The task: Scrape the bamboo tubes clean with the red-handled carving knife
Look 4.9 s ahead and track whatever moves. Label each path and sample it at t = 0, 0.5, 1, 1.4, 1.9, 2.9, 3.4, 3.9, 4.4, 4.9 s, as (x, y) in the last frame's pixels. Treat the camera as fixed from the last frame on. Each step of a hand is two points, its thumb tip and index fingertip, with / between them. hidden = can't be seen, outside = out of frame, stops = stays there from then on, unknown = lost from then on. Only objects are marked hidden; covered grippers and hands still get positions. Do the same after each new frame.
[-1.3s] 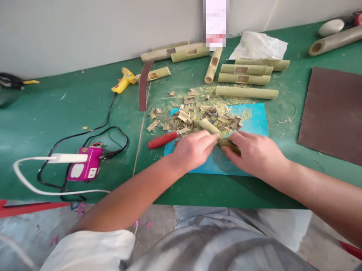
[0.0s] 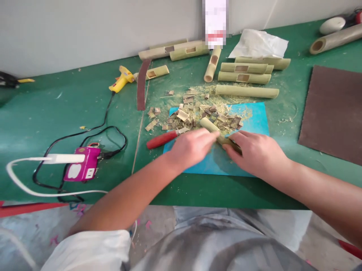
left hand: (212, 138)/(217, 133) (210, 134)/(214, 130) (210, 134)/(214, 130) (205, 128)/(209, 124) (213, 136)/(216, 131) (214, 139)/(218, 134) stops

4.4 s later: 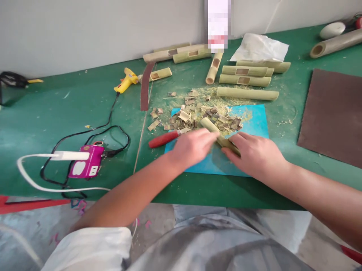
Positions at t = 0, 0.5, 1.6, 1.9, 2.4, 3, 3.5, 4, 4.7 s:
left hand: (212, 137)/(215, 132) (213, 138)/(216, 134) (208, 133)/(211, 130) (206, 131)/(209, 129) (208, 134)/(211, 130) (210, 135)/(213, 131) (209, 134)/(212, 130) (210, 134)/(213, 131) (207, 133)/(210, 131)

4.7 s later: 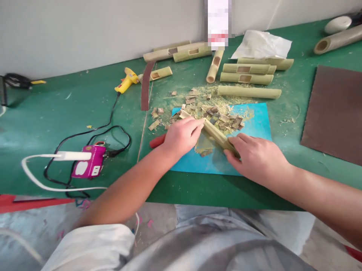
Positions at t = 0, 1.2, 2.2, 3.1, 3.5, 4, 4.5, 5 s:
left hand: (207, 133)/(210, 132) (202, 126)/(206, 122) (198, 124)/(202, 120) (202, 128)/(206, 123) (202, 128)/(206, 124) (208, 133)/(211, 130) stops

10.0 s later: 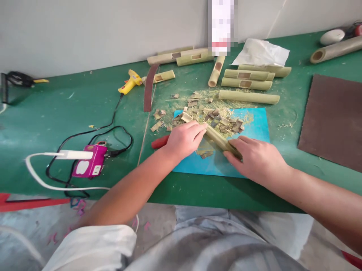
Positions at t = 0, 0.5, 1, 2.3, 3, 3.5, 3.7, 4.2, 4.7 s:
left hand: (204, 130)/(207, 128) (209, 137)/(212, 135) (211, 142)/(215, 138) (215, 143)/(218, 139) (209, 138)/(212, 135) (215, 142)/(217, 139) stops

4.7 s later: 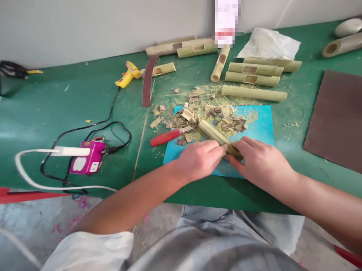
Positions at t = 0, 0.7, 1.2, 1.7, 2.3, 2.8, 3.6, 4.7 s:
left hand: (216, 144)/(218, 140) (210, 137)/(215, 134) (212, 136)/(215, 134) (216, 139)/(219, 137) (213, 136)/(215, 135) (216, 138)/(217, 136) (216, 139)/(217, 138) (203, 122)/(206, 122)
right hand: (229, 153)/(238, 154) (230, 152)/(238, 154) (229, 153)/(239, 155) (229, 153)/(239, 154) (229, 153)/(238, 154) (229, 153)/(236, 153) (230, 153)/(237, 154) (225, 153)/(231, 143)

